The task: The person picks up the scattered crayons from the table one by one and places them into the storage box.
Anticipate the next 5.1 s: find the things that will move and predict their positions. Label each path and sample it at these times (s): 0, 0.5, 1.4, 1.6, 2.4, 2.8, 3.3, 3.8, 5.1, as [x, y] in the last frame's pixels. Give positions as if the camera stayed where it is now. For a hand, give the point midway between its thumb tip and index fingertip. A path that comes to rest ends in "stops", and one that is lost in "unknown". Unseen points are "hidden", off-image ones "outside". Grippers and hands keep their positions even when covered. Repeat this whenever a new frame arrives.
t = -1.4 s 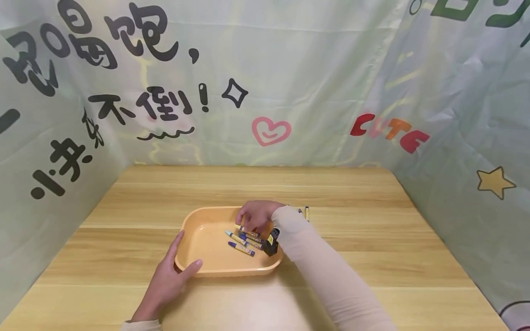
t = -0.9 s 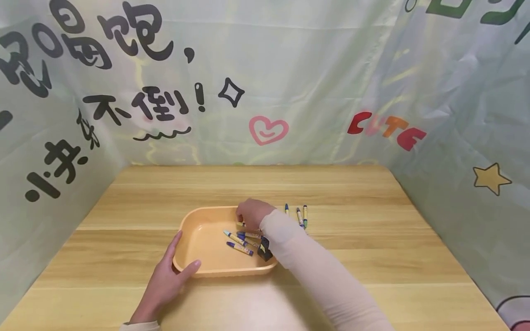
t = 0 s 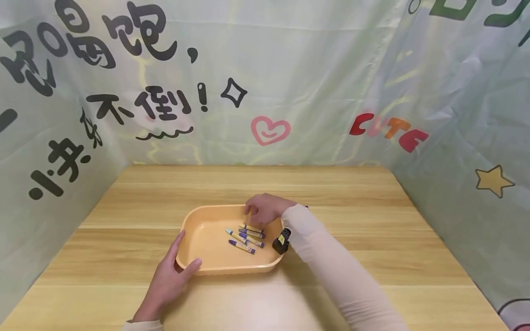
green crayon: [307, 216] [307, 216] [307, 218] [307, 218] [280, 205] [260, 207] [237, 226] [229, 242] [213, 267]
right hand: [252, 218] [277, 200] [312, 214] [311, 212] [280, 200] [261, 203] [235, 224] [227, 243] [255, 207]

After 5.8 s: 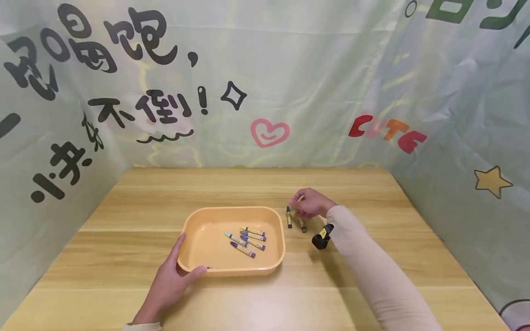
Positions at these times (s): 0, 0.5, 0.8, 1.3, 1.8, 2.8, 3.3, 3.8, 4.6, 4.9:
gray-blue crayon: [301, 222] [302, 222] [303, 220] [299, 211] [279, 204] [241, 229] [235, 243] [231, 248] [223, 258] [223, 258]
right hand: [296, 205] [304, 217] [306, 216] [299, 204] [278, 199] [239, 229] [232, 242] [230, 249] [248, 212] [270, 200]

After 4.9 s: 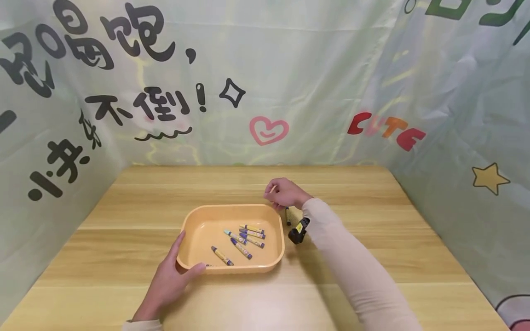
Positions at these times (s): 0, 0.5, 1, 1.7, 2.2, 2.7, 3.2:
blue crayon: [287, 216] [288, 215] [285, 207] [273, 196] [257, 202] [242, 218] [233, 229]
right hand: [269, 198] [288, 212] [287, 204] [274, 191] [258, 199] [244, 215] [234, 228]

